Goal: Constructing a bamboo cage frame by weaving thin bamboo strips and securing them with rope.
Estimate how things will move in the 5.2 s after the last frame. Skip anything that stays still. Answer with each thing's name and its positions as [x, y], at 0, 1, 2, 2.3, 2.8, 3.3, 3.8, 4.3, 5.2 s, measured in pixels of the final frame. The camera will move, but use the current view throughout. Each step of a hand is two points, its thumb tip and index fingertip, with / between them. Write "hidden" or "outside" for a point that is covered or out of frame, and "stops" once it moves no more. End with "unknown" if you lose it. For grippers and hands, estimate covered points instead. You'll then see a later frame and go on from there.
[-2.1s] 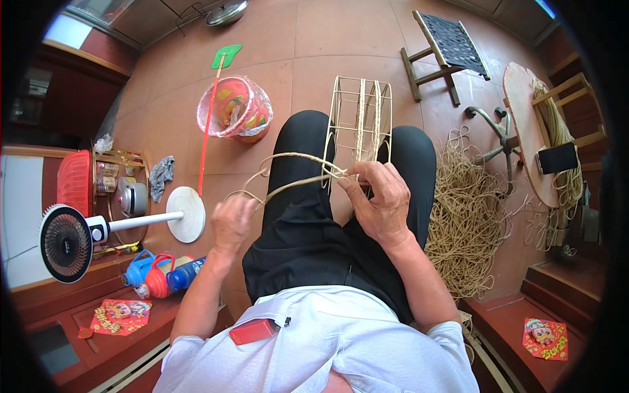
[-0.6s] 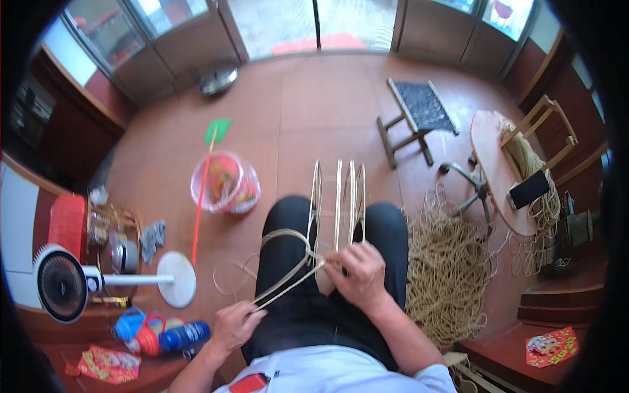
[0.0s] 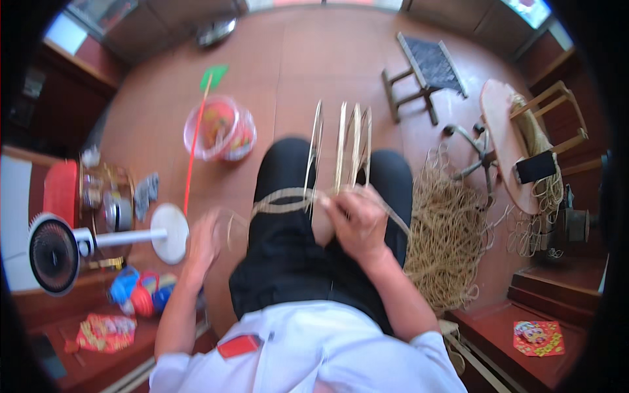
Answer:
long tan rope strand: [280, 199] [282, 172] [281, 184] [261, 231] [277, 194] [285, 182] [270, 179] [278, 191] [284, 196]
left hand: [214, 232]/[216, 218] [218, 240]/[217, 237] [307, 255]/[299, 264] [212, 269]/[208, 271] [227, 226]/[227, 214] [289, 204]/[282, 193] [196, 264]/[190, 267] [303, 227]/[308, 206] [327, 223]/[327, 224]
right hand: [323, 201]/[337, 207] [323, 207]/[329, 202] [330, 215]/[329, 205] [323, 212]/[332, 207] [322, 206]/[333, 208] [321, 205]/[328, 202] [318, 209]/[321, 203] [332, 213]/[327, 204] [342, 220]/[333, 211]

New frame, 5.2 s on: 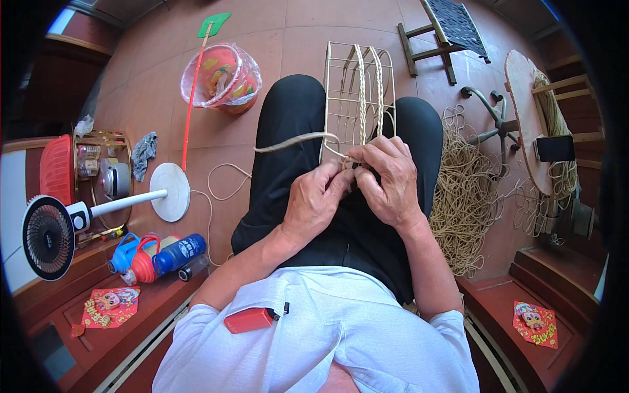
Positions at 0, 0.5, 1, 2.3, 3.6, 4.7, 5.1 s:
long tan rope strand: [295, 140] [297, 140] [254, 160] [277, 126] [300, 185] [290, 151] [262, 164]
left hand: [344, 172]/[344, 174] [317, 203]/[308, 223] [105, 160]/[116, 184] [175, 177]/[173, 165] [282, 217]/[275, 232] [320, 175]/[313, 164] [201, 214]/[201, 218]
right hand: [363, 169]/[353, 158] [350, 168]/[356, 153] [335, 168]/[346, 164] [336, 167]/[340, 161] [335, 169]/[345, 161] [352, 161]/[356, 159] [349, 159]/[354, 160]

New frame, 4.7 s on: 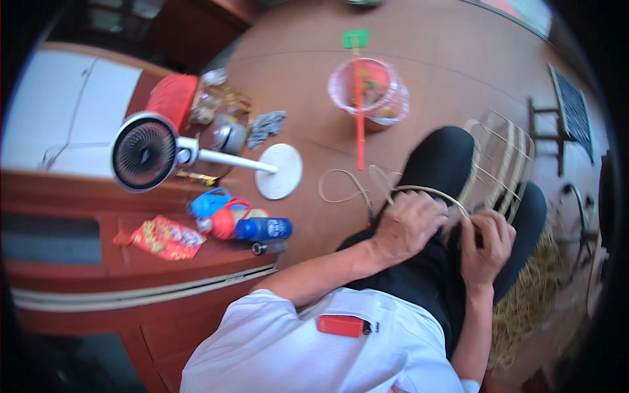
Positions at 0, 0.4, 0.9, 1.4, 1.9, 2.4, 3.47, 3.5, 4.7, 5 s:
cage frame with woven strips: [497, 167] [485, 165] [488, 162] [492, 175] [489, 172] [487, 174] [476, 181] [476, 182] [511, 134] [492, 161]
long tan rope strand: [423, 189] [387, 188] [348, 193] [450, 203] [458, 180] [469, 166] [458, 173] [458, 174] [450, 107] [430, 121]
left hand: [437, 221]/[437, 208] [304, 206]/[301, 208] [443, 204]/[453, 185] [464, 189]/[459, 182] [480, 144]/[473, 136] [487, 116]/[480, 112] [479, 132]/[474, 132] [479, 132]/[474, 132] [492, 148]/[497, 146] [474, 169]/[474, 165]
right hand: [468, 220]/[472, 219] [466, 217]/[470, 219] [457, 217]/[462, 216] [473, 228]/[483, 224] [482, 228]/[496, 216] [462, 240]/[471, 229] [451, 258]/[459, 245] [450, 258]/[458, 245] [539, 138]/[531, 141] [514, 162]/[511, 174]

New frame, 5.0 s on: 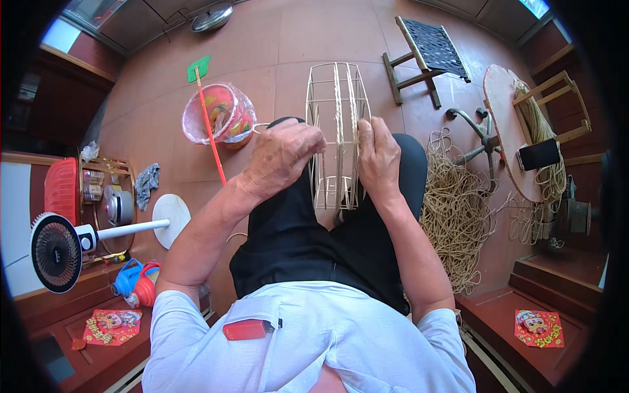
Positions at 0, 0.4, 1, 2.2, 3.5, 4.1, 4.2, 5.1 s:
cage frame with woven strips: [337, 133] [345, 135] [344, 146] [345, 162] [352, 166] [343, 168] [346, 167] [341, 180]
long tan rope strand: [259, 127] [255, 135] [225, 223] [231, 216] [344, 69] [304, 84] [321, 98] [255, 122]
left hand: [319, 149]/[317, 145] [316, 169]/[321, 166] [315, 143]/[316, 137] [332, 78]/[328, 77] [337, 58]/[332, 55] [295, 29]/[289, 24] [303, 68]/[301, 63] [338, 112]/[329, 120]
right hand: [364, 123]/[366, 134] [371, 152]/[371, 155] [362, 196]/[362, 193] [368, 213]/[373, 211] [352, 88]/[354, 79] [350, 91]/[353, 87] [350, 91]/[353, 87] [345, 99]/[347, 97]

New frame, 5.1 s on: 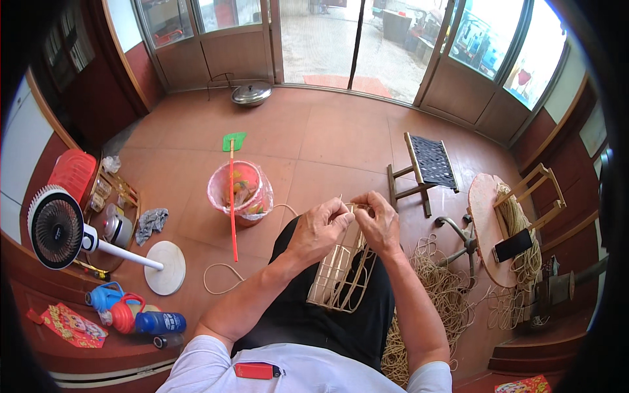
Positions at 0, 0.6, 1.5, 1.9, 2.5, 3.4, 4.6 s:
cage frame with woven strips: [341, 267] [342, 258] [343, 262] [344, 263] [344, 264] [346, 258] [355, 235]
long tan rope strand: [285, 207] [251, 145] [274, 226] [271, 225] [251, 260] [296, 279] [304, 245]
left hand: [350, 214]/[342, 219] [139, 43]/[149, 51] [336, 233]/[336, 225] [344, 221]/[340, 217] [347, 241]/[342, 245] [297, 321]/[309, 309] [312, 291]/[325, 278]
right hand: [356, 204]/[357, 203] [352, 199]/[357, 203] [353, 197]/[357, 198] [353, 197]/[356, 205] [349, 199]/[355, 207] [361, 301]/[364, 293] [390, 212]/[386, 224]

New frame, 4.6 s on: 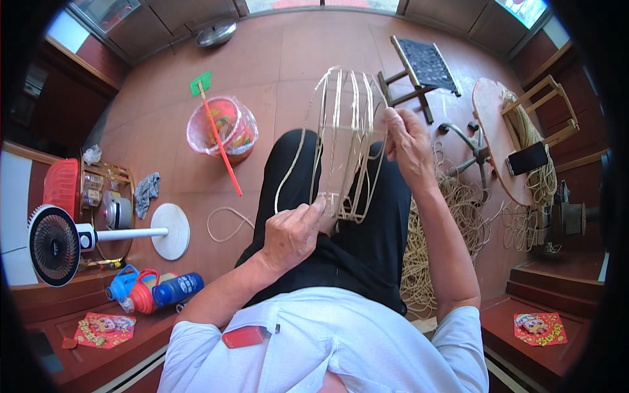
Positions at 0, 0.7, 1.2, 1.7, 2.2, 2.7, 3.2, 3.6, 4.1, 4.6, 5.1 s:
cage frame with woven strips: [349, 145] [348, 148] [343, 154] [349, 156] [346, 157] [343, 159] [339, 154] [339, 154] [350, 150] [346, 150] [345, 147]
long tan rope strand: [292, 167] [278, 175] [275, 155] [287, 143] [254, 208] [240, 217] [234, 216] [229, 213] [232, 218] [229, 219] [200, 213]
left hand: [311, 217]/[323, 200] [308, 239]/[315, 224] [308, 202]/[317, 190] [316, 178]/[325, 164] [305, 229]/[314, 213] [309, 201]/[318, 189] [301, 209]/[314, 194] [302, 210]/[313, 199] [324, 213]/[336, 203] [324, 213]/[329, 205] [321, 196]/[319, 191]
right hand: [386, 114]/[384, 129] [357, 219]/[371, 202] [368, 166]/[377, 150] [374, 114]/[376, 116] [366, 194]/[374, 178] [373, 129]/[369, 136] [384, 161]/[381, 164] [354, 228]/[359, 211] [344, 193]/[334, 188] [346, 201]/[342, 196] [340, 198]/[334, 192]

